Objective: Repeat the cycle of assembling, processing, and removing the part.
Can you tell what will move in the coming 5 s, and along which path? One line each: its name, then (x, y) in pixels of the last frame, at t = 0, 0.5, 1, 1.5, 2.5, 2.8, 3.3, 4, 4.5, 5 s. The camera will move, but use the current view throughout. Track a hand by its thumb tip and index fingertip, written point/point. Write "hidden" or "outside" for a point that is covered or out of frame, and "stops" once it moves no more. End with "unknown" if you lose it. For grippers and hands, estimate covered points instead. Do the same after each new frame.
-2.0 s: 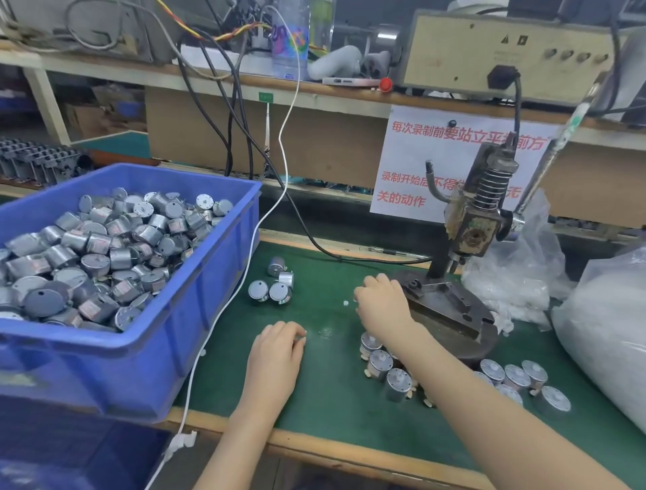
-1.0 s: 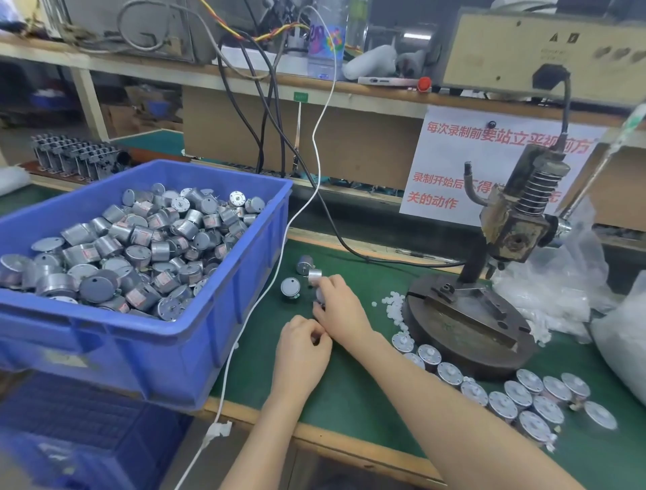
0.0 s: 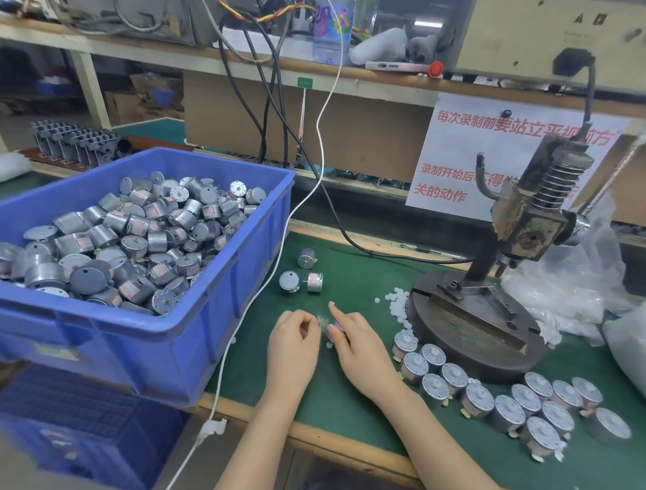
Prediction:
small silver cylindrical motor: (336, 328) (322, 324) (336, 323) (352, 321) (345, 323) (350, 325) (420, 288) (490, 294) stops
metal hand press lever: (619, 167) (619, 167) (619, 167) (619, 167) (619, 167) (619, 167) (619, 167) (619, 167) (619, 167) outside
left hand: (310, 318)/(318, 323) (309, 321)/(316, 329) (311, 326)/(319, 332) (358, 345)/(349, 326) (326, 336)/(340, 302) (339, 339)/(348, 301) (345, 344)/(349, 318) (340, 342)/(345, 329) (341, 344)/(349, 336) (321, 333)/(332, 328)
right hand: (329, 322)/(326, 295) (319, 333)/(317, 297) (315, 330)/(313, 300) (350, 313)/(339, 302) (328, 326)/(331, 318) (333, 327)/(336, 322) (398, 289)/(408, 297) (470, 291)/(496, 278) (622, 199)/(637, 186) outside

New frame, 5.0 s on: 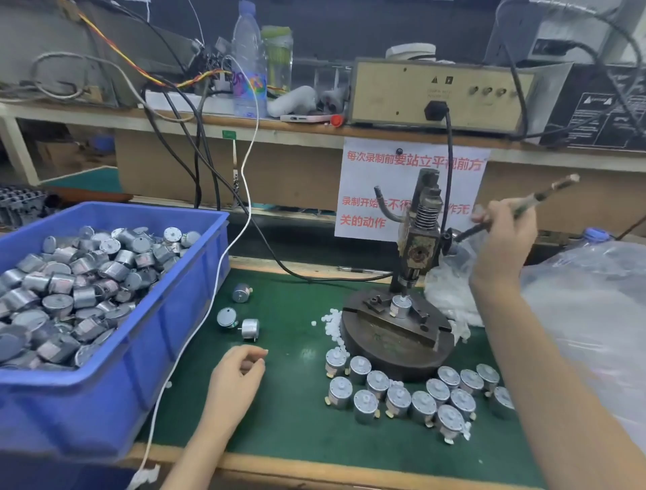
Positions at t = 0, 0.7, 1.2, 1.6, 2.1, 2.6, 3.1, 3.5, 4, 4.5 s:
small silver cylindrical motor: (401, 305) (403, 303) (333, 332) (318, 370) stops
small silver cylindrical motor: (250, 328) (250, 328) (250, 328) (250, 328) (250, 328) (250, 328) (250, 328) (250, 328) (252, 327) (272, 328)
metal hand press lever: (520, 206) (484, 168) stops
left hand: (258, 362)/(267, 356) (256, 362)/(269, 358) (257, 362)/(270, 359) (258, 361)/(270, 358) (255, 362)/(266, 358) (253, 362)/(266, 358) (245, 359)/(256, 353) (247, 361)/(260, 356) (278, 367)/(273, 365) (264, 357)/(266, 355)
right hand: (491, 203)/(494, 203) (393, 297)/(403, 295) (319, 339)/(327, 321) (305, 368)/(306, 350) (318, 326)/(316, 322) (325, 328)/(319, 330) (265, 359)/(270, 355) (270, 350)/(266, 350) (244, 329)/(259, 315) (267, 326)/(269, 307)

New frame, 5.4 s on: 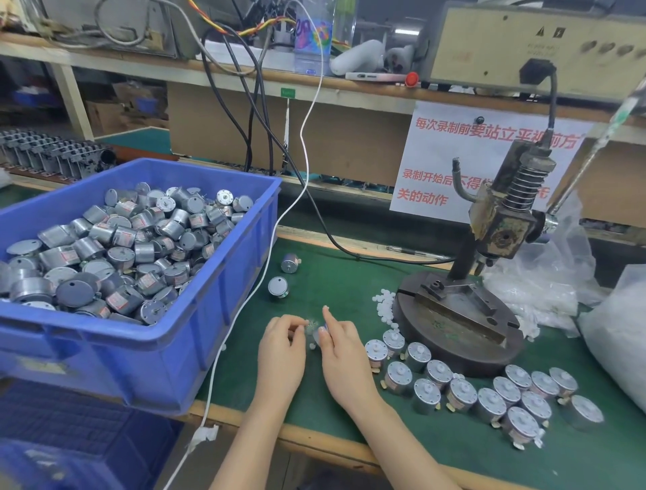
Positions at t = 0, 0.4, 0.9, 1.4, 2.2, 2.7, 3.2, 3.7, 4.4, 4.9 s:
small silver cylindrical motor: (319, 335) (317, 336) (327, 331) (315, 331) (311, 331) (305, 333) (413, 287) (458, 289) (466, 294) (466, 294)
left hand: (297, 326)/(306, 323) (291, 325)/(306, 323) (289, 327)/(305, 325) (289, 326)/(304, 323) (305, 321)/(315, 317) (313, 330)/(316, 333) (301, 314)/(316, 335) (304, 328)/(316, 338) stops
right hand: (321, 324)/(321, 299) (319, 325)/(320, 299) (308, 337)/(313, 299) (308, 341)/(305, 304) (303, 338)/(297, 309) (310, 344)/(304, 315) (402, 286)/(409, 269) (444, 288)/(455, 276) (480, 276)/(502, 260) (565, 186)/(566, 167)

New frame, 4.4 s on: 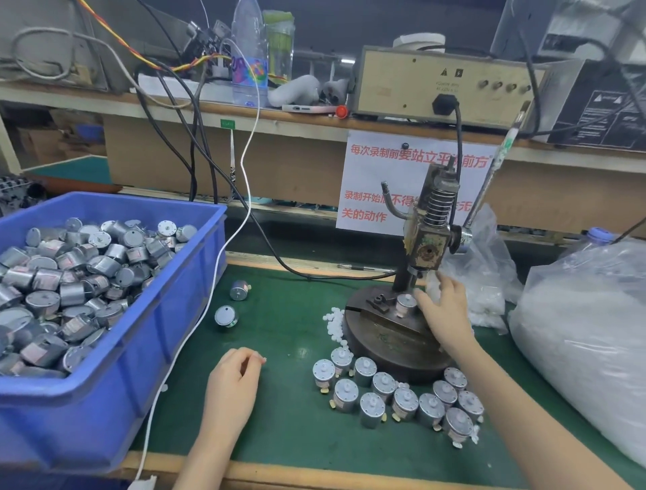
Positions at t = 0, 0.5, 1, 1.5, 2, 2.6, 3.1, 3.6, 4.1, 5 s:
small silver cylindrical motor: (406, 304) (406, 304) (406, 304) (406, 304) (407, 302) (438, 312) (470, 355) (467, 362) stops
metal hand press lever: (498, 162) (501, 162) (540, 212) (489, 179) stops
left hand: (251, 356)/(266, 365) (251, 357)/(266, 363) (249, 358)/(265, 363) (249, 358)/(265, 365) (249, 359)/(265, 364) (248, 359)/(264, 364) (249, 358)/(265, 364) (282, 347)/(285, 351) (333, 328)/(332, 324) (259, 360)/(271, 368)
right hand: (417, 287)/(436, 270) (475, 202)/(475, 186) (478, 223)/(490, 220) (476, 249)/(486, 226) (396, 303)/(406, 293) (428, 306)/(437, 298) (461, 359)/(462, 345) (374, 329)/(372, 318) (340, 354)/(331, 344) (231, 336)/(227, 319)

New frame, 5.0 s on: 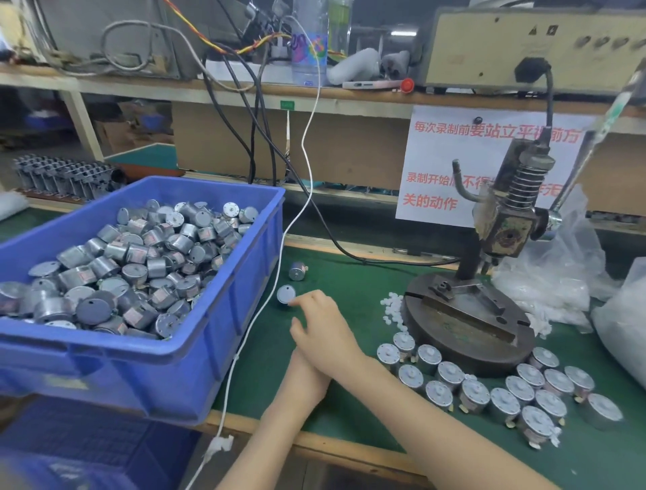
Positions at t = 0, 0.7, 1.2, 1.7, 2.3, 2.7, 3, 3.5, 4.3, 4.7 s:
small silver cylindrical motor: (287, 296) (281, 295) (316, 290) (336, 342) (335, 345) (337, 343) stops
right hand: (295, 315)/(290, 298) (280, 302)/(286, 284) (310, 291)/(310, 277) (336, 329)/(337, 307) (338, 331)/(337, 308) (329, 334)/(331, 308) (322, 338)/(326, 306) (319, 342)/(319, 310) (327, 356)/(336, 325) (331, 343)/(333, 310)

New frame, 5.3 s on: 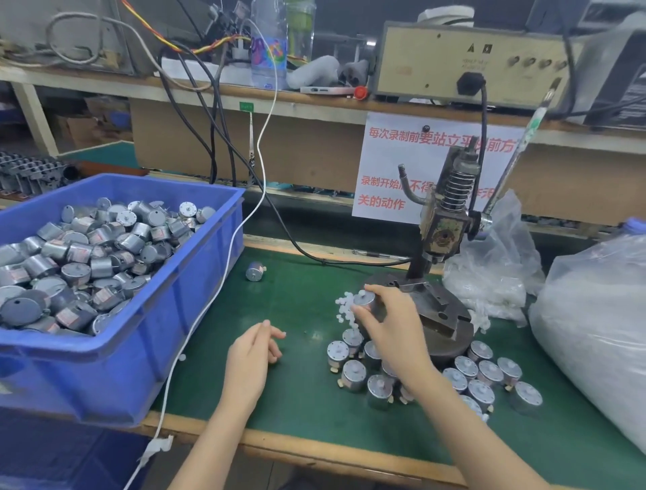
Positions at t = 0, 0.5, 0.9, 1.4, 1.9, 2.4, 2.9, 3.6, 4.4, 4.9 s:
small silver cylindrical motor: (365, 301) (416, 293) (419, 289) (420, 292) (420, 292) (420, 292) (420, 292) (398, 305) (327, 337) (327, 337)
metal hand press lever: (524, 143) (524, 143) (524, 143) (524, 143) (564, 174) (563, 193) (512, 151) stops
right hand: (351, 303)/(361, 285) (407, 291)/(420, 279) (413, 290)/(427, 275) (483, 232)/(485, 199) (503, 204)/(520, 183) (497, 218)/(520, 196) (483, 253)/(494, 238) (385, 302)/(402, 293) (330, 297)/(329, 293) (345, 308)/(342, 306)

